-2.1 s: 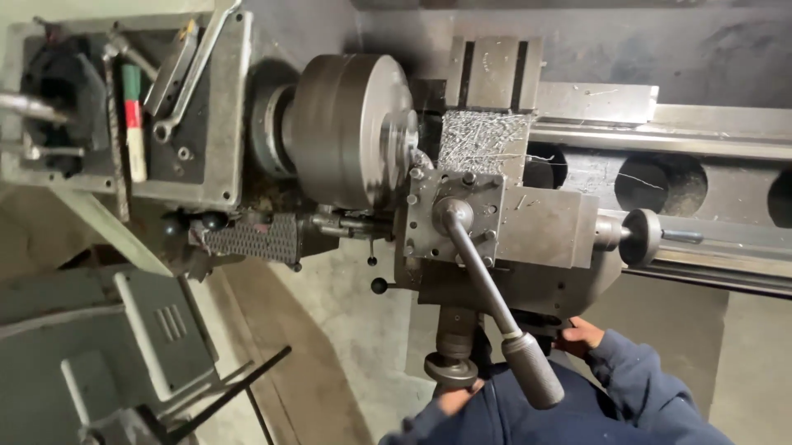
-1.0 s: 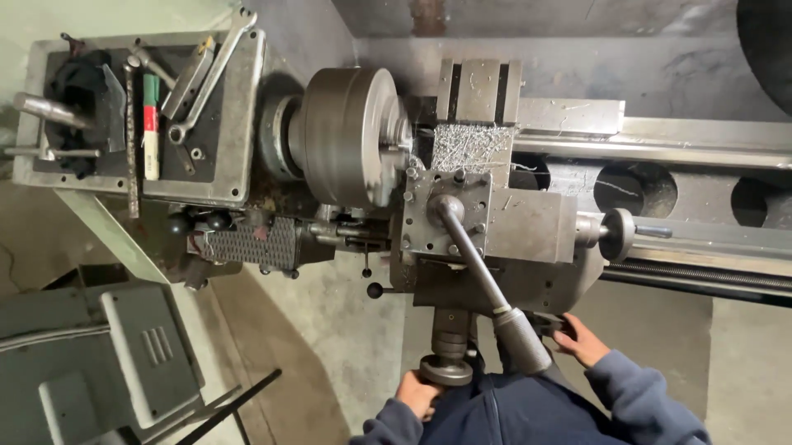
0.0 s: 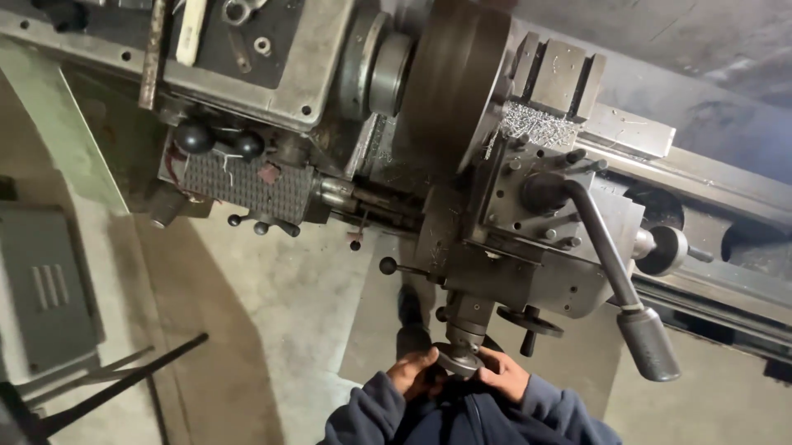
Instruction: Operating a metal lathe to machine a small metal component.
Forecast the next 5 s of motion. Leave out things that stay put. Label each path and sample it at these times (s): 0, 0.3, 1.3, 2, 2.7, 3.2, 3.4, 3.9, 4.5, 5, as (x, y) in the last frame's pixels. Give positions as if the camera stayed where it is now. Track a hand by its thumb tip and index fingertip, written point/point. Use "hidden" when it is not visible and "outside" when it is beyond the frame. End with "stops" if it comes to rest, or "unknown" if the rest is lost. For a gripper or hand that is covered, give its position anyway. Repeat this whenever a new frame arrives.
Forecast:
silver cross-slide handwheel: (457, 360) (462, 361) (451, 358) (449, 383) (444, 388) (452, 385) (446, 388) (449, 385) (455, 373) (457, 375)
dark carriage handwheel with crank: (530, 323) (530, 323) (537, 325) (549, 341) (540, 347) (536, 349) (536, 350) (532, 343) (535, 337) (542, 338)
left hand: (433, 348)/(447, 363) (462, 369)/(458, 362) (455, 365)/(449, 356) (491, 394)/(477, 395) (479, 417)/(471, 403) outside/(466, 428) (480, 439)/(469, 422) (471, 401)/(463, 389) (491, 389)/(485, 386) (466, 426)/(461, 425)
right hand: (478, 372)/(462, 352) (498, 372)/(474, 353) (574, 359)/(563, 351) (556, 352)/(545, 326) (559, 360)/(533, 335) (560, 362)/(533, 336) (558, 362)/(532, 335) (552, 357)/(531, 328) (556, 354)/(534, 324) (550, 353)/(541, 322)

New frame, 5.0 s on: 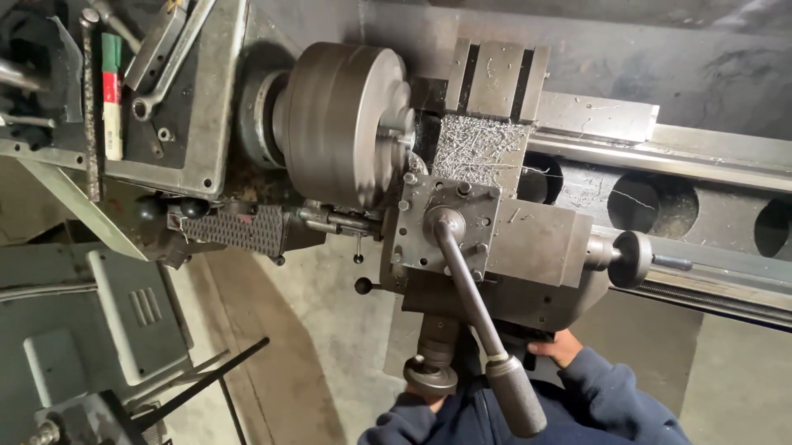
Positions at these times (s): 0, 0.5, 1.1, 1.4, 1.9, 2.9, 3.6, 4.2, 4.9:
left hand: (435, 426)/(432, 424) (463, 394)/(455, 395) (461, 394)/(461, 391) (429, 390)/(446, 375) (421, 386)/(432, 358) (421, 393)/(454, 362) (419, 385)/(420, 355) (433, 401)/(448, 369) (429, 408)/(413, 374)
right hand: (531, 350)/(523, 319) (527, 364)/(532, 348) (451, 366)/(446, 371) (451, 364)/(437, 363) (456, 368)/(435, 376) (453, 370)/(424, 375) (458, 381)/(429, 388) (463, 368)/(433, 382) (451, 383)/(427, 378)

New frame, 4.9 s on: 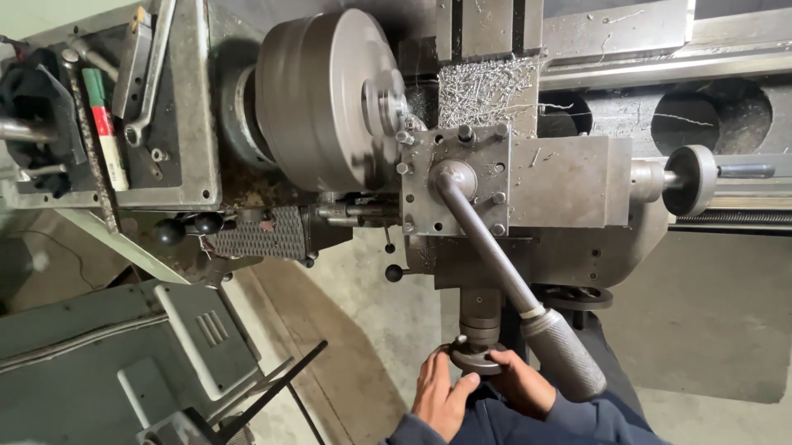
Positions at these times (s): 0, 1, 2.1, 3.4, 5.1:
silver cross-slide handwheel: (479, 358) (462, 348) (475, 350) (475, 350) (476, 374)
dark carriage handwheel with crank: (573, 297) (573, 297) (572, 292) (586, 298) (579, 315)
left hand: (469, 377)/(450, 346) (478, 368)/(469, 343) (521, 358)/(508, 354) (485, 343)/(475, 338) (489, 439)/(479, 417)
right hand: (493, 351)/(468, 349) (534, 365)/(518, 369) (623, 298)/(611, 295) (595, 306)/(591, 284) (613, 335)/(577, 303)

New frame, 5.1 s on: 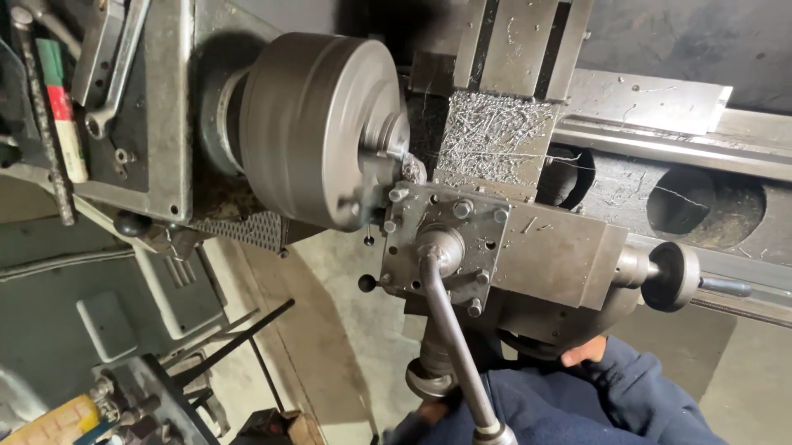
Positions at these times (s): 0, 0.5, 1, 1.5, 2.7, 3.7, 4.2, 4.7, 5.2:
silver cross-slide handwheel: (432, 382) (431, 376) (432, 367) (424, 370) (408, 372) (392, 367) (415, 376) (414, 378) (405, 387)
dark carriage handwheel with crank: (540, 346) (539, 340) (535, 331) (530, 328) hidden hidden hidden hidden hidden
left hand: outside/(428, 423) (427, 375)/(421, 351) (422, 351)/(426, 336) (459, 375)/(393, 346) (382, 354)/(411, 341) (384, 362)/(381, 350) (444, 367)/(408, 372) (418, 381)/(423, 378) (380, 356)/(391, 348)
right hand: (565, 362)/(539, 324) (558, 362)/(537, 328) (548, 352)/(536, 319) (538, 345)/(533, 315) (404, 394)/(378, 387) (428, 391)/(382, 366) (398, 400)/(367, 377) (384, 375)/(357, 364) (391, 388)/(385, 381)

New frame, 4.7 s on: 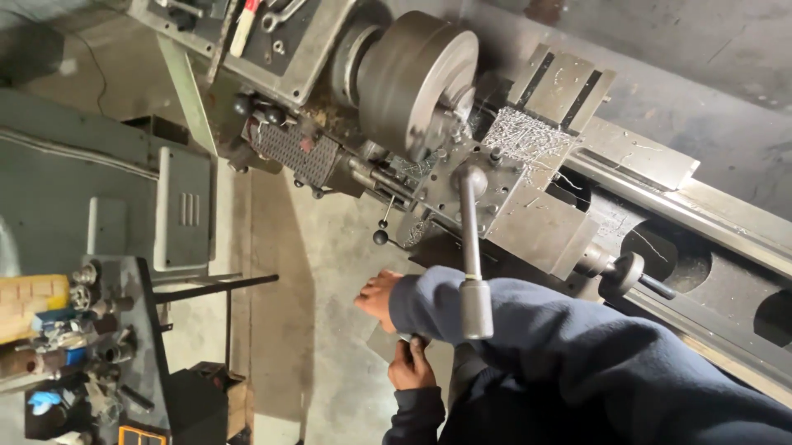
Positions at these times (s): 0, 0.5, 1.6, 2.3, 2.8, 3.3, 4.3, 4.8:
silver cross-slide handwheel: (412, 334) (404, 335) (417, 318) (398, 334) (405, 331) (411, 326) (426, 321) (426, 316)
dark carriage handwheel with crank: hidden hidden hidden hidden (529, 315) (507, 327) (532, 329) (535, 329)
left hand: (415, 339)/(417, 341) (386, 310)/(396, 309) (439, 327)/(405, 313) (395, 342)/(403, 348) (387, 302)/(406, 320) (402, 299)/(399, 317) (406, 305)/(430, 314) (407, 306)/(426, 318)
right hand: (389, 319)/(368, 304) (400, 321)/(398, 312) (374, 313)/(368, 302) (365, 312)/(361, 305) (496, 368)/(478, 346) (548, 359)/(551, 337) (533, 334)/(532, 329) (534, 331)/(538, 328)

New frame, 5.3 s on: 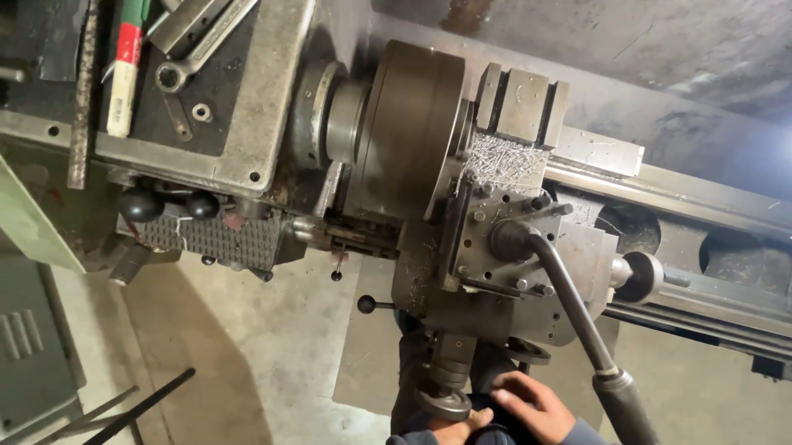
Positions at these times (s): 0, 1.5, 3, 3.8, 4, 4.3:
left hand: (488, 408)/(495, 393) (433, 410)/(439, 369) (452, 428)/(450, 378) (439, 419)/(439, 375) (460, 430)/(448, 378) (459, 430)/(413, 372)
right hand: (507, 394)/(500, 385) (466, 395)/(431, 401) (458, 395)/(428, 406) (440, 385)/(430, 413) (448, 381)/(422, 389) (456, 401)/(429, 399)

